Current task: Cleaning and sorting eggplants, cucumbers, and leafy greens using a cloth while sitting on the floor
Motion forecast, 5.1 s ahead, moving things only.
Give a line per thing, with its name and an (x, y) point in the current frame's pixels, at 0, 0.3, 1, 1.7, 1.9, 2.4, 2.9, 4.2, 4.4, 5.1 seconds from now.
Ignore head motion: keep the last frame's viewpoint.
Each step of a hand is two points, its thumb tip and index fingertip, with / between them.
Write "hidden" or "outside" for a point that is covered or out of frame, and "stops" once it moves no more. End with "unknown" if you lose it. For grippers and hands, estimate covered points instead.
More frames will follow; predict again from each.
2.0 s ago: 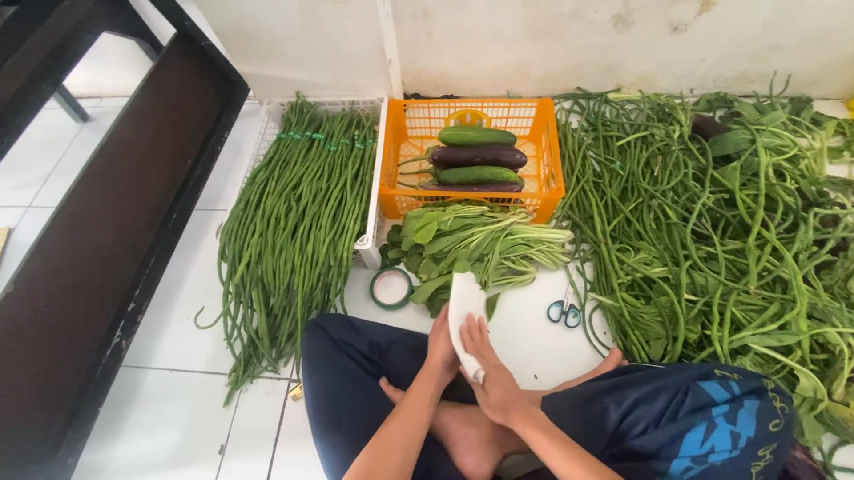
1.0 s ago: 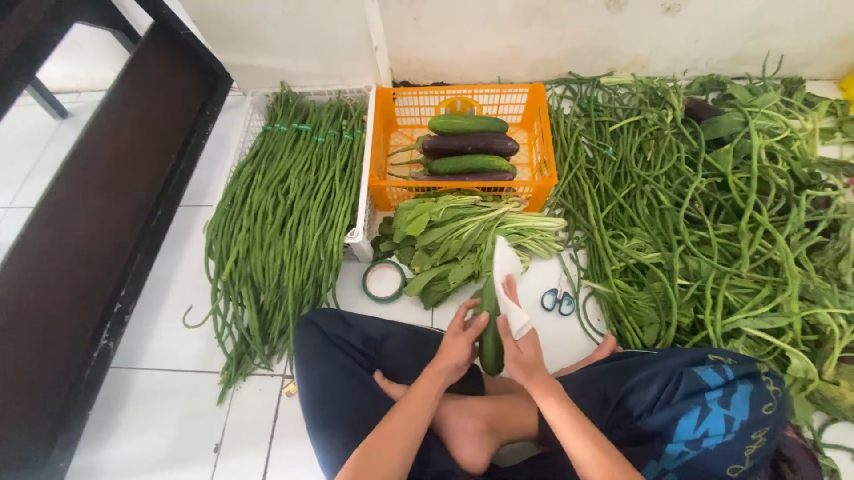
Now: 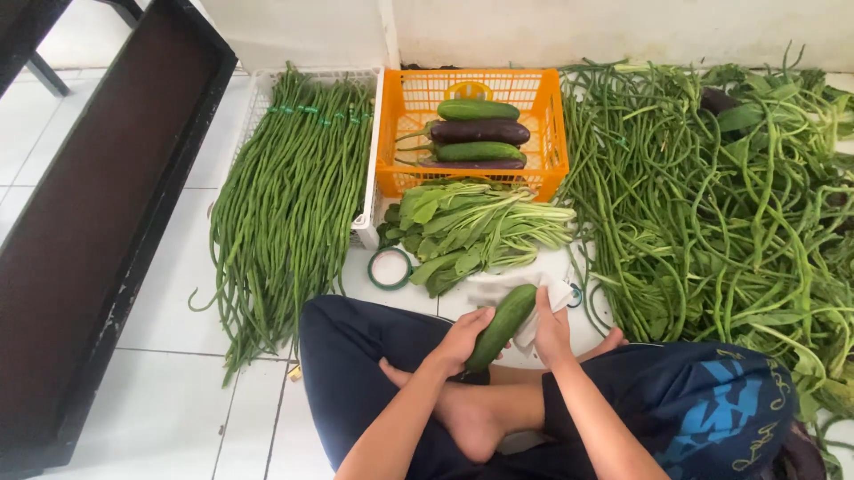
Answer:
green cucumber: (500, 327) (494, 328) (476, 310) (469, 301) (444, 300) (452, 292) (460, 285) (467, 341) (469, 351) hidden
white cloth: (531, 293) (524, 282) (485, 366) (499, 347) (499, 327) (457, 270) (473, 302) (451, 313) (469, 269) (469, 300)
left hand: (497, 311)/(506, 313) (503, 314)/(507, 317) (488, 313)/(479, 282) (478, 302)/(468, 278) (451, 289)/(420, 279) (427, 292)/(434, 288) (451, 288)/(464, 282) (422, 279)/(444, 279) (458, 285)/(478, 294) (455, 291)/(468, 293)
right hand: (539, 292)/(545, 284) (522, 298)/(521, 273) (481, 293)/(496, 317) (510, 302)/(514, 330) (532, 302)/(531, 338) (439, 303)/(438, 266) (461, 327)/(473, 289) (437, 356)/(437, 315) (455, 308)/(456, 272) (457, 342)/(456, 303)

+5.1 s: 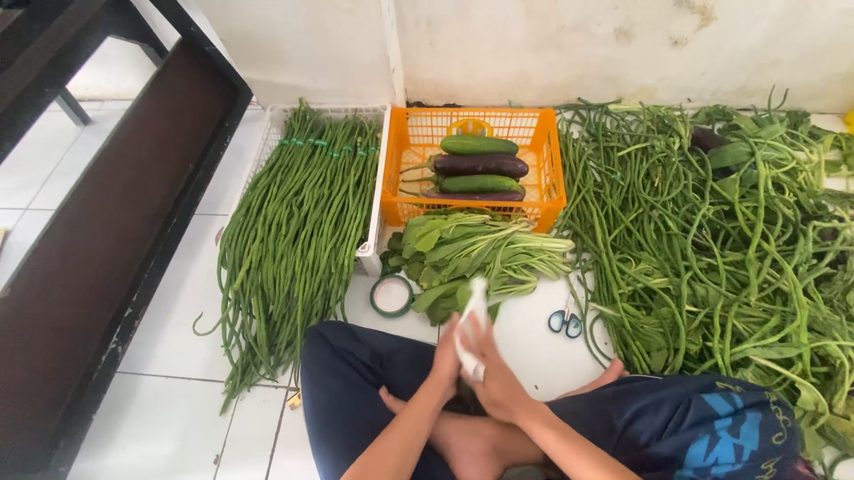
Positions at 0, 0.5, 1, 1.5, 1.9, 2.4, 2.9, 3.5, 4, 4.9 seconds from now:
green cucumber: hidden hidden (487, 366) (480, 366) (485, 353) (487, 354) (490, 354) (489, 358) (471, 335) (440, 295)
white cloth: (471, 327) (458, 339) (510, 305) (494, 313) (506, 309) (479, 327) (515, 326) (512, 335) (464, 336) (486, 319)
left hand: (456, 318)/(470, 319) (426, 315)/(451, 327) (502, 338)/(506, 340) (486, 336)/(487, 322) (504, 353)/(496, 323) (465, 321)/(483, 320) (493, 327)/(501, 348) (493, 330)/(497, 354) (484, 327)/(491, 347) (457, 299)/(435, 274)
right hand: (459, 368)/(457, 330) (453, 391)/(441, 349) (500, 325)/(508, 290) (485, 336)/(483, 307) (504, 302)/(496, 304) (472, 364)/(463, 327) (534, 306)/(538, 322) (518, 318)/(513, 333) (460, 392)/(445, 352) (519, 310)/(506, 315)

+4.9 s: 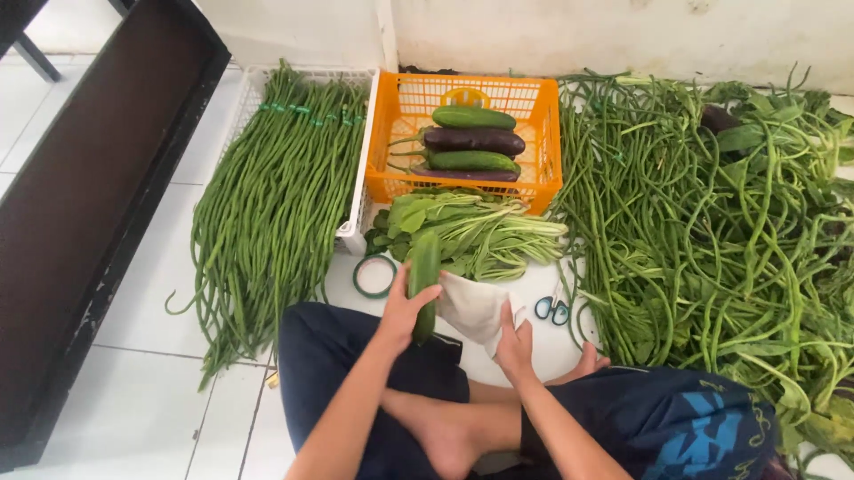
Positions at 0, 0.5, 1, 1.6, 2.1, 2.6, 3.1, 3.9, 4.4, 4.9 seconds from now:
green cucumber: (424, 284) (465, 129) (475, 98) (472, 98) (476, 104) stops
white cloth: (472, 308) (470, 305) (468, 307) (467, 311) (467, 310) (469, 306) (468, 306) (474, 301) (540, 163) (509, 181)
left hand: (442, 287)/(421, 259) (464, 147)/(465, 115) (471, 106)/(475, 87) (481, 105)/(484, 88) (471, 100)/(451, 92) (473, 108)/(466, 107) (476, 116)/(468, 109) (437, 189)/(443, 179) (431, 342)/(433, 339) (430, 344)/(430, 347)
right hand: (506, 300)/(493, 304) (505, 292)/(502, 307) (498, 294)/(494, 307) (490, 297)/(489, 306) (490, 298)/(486, 305) (489, 293)/(483, 300) (489, 292)/(481, 301) (506, 287)/(487, 291) (569, 156)/(563, 139) (517, 206)/(522, 198)

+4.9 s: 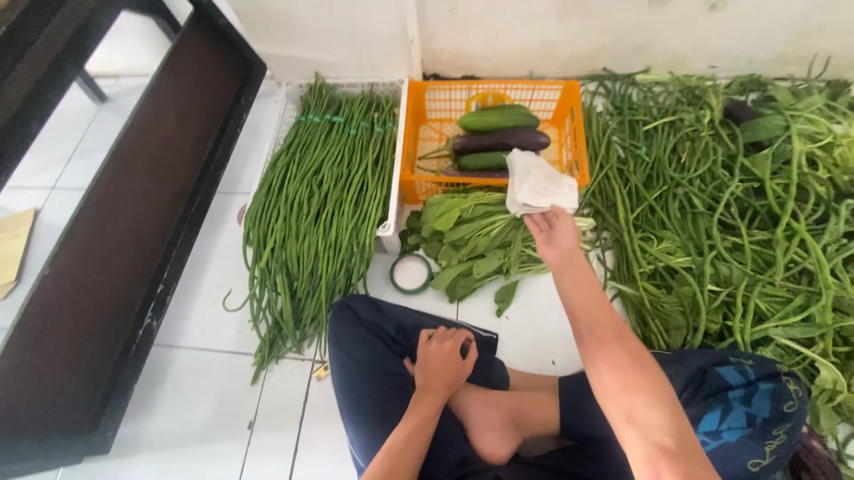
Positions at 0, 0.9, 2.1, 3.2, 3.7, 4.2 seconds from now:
large purple eggplant: (742, 112) (742, 112) (742, 112) (742, 112) (736, 124) (764, 68)
left hand: (471, 344)/(470, 347) (488, 345)/(470, 348) (493, 346)/(475, 346) (567, 289)/(565, 284) (576, 286)/(570, 284) (578, 279)/(572, 281)
right hand: (548, 208)/(551, 200) (587, 347)/(588, 340) (608, 351)/(605, 341) (725, 150)/(722, 146) (733, 145)/(753, 120) (772, 75)/(796, 66)

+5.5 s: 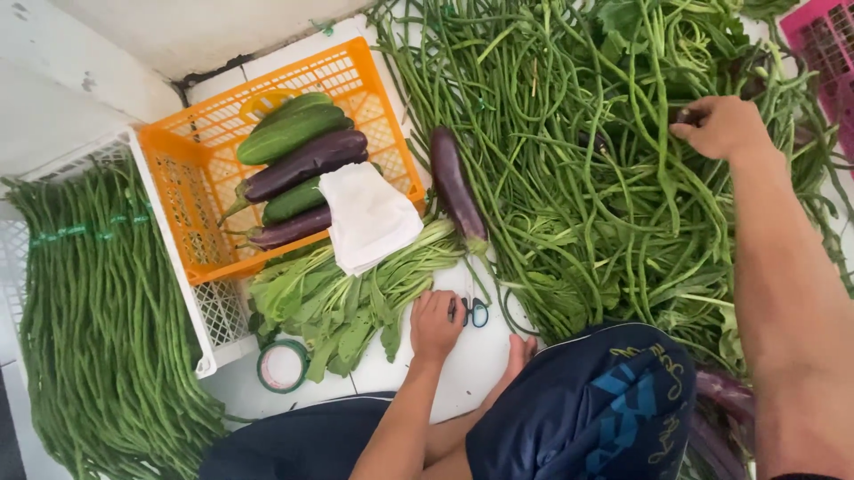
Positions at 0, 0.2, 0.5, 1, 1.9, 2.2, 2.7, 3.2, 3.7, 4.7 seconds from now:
purple eggplant: (689, 117) (683, 119) (702, 101) (771, 21) (500, 178) stops
purple eggplant: (594, 141) (594, 141) (594, 141) (594, 141) (594, 141) (593, 135) (591, 126) (607, 104) (580, 117) outside
right hand: (673, 126)/(688, 108) (673, 133)/(686, 109) (677, 103)/(700, 88) (837, 17)/(828, 12) (602, 143)/(606, 136) (602, 142)/(609, 136) (601, 135)/(618, 106) (585, 115)/(594, 85) (589, 114)/(564, 108) outside

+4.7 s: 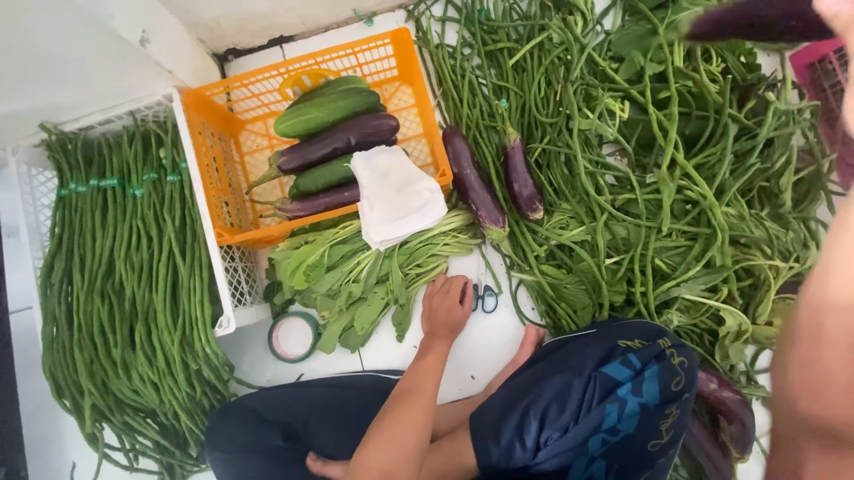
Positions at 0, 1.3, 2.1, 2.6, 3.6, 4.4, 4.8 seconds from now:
white cloth: (396, 196) (396, 196) (396, 196) (392, 197) (538, 328) (528, 306) (368, 410)
large purple eggplant: (472, 180) (509, 240) (374, 438) (365, 413) (372, 399) (371, 377) (360, 373)
purple eggplant: (761, 21) (544, 177) stops
left hand: (469, 283)/(467, 287) (455, 330)/(453, 324) (379, 439)/(365, 408) (382, 419)/(363, 394) (381, 412)/(379, 373) (381, 395)/(367, 359) (384, 386)/(378, 363)
right hand: (816, 1)/(804, 25) (531, 272)/(540, 256) (439, 402)/(426, 380) (414, 223)/(411, 226) (547, 318)/(536, 298) (515, 317)/(524, 293) (334, 432)/(360, 398)

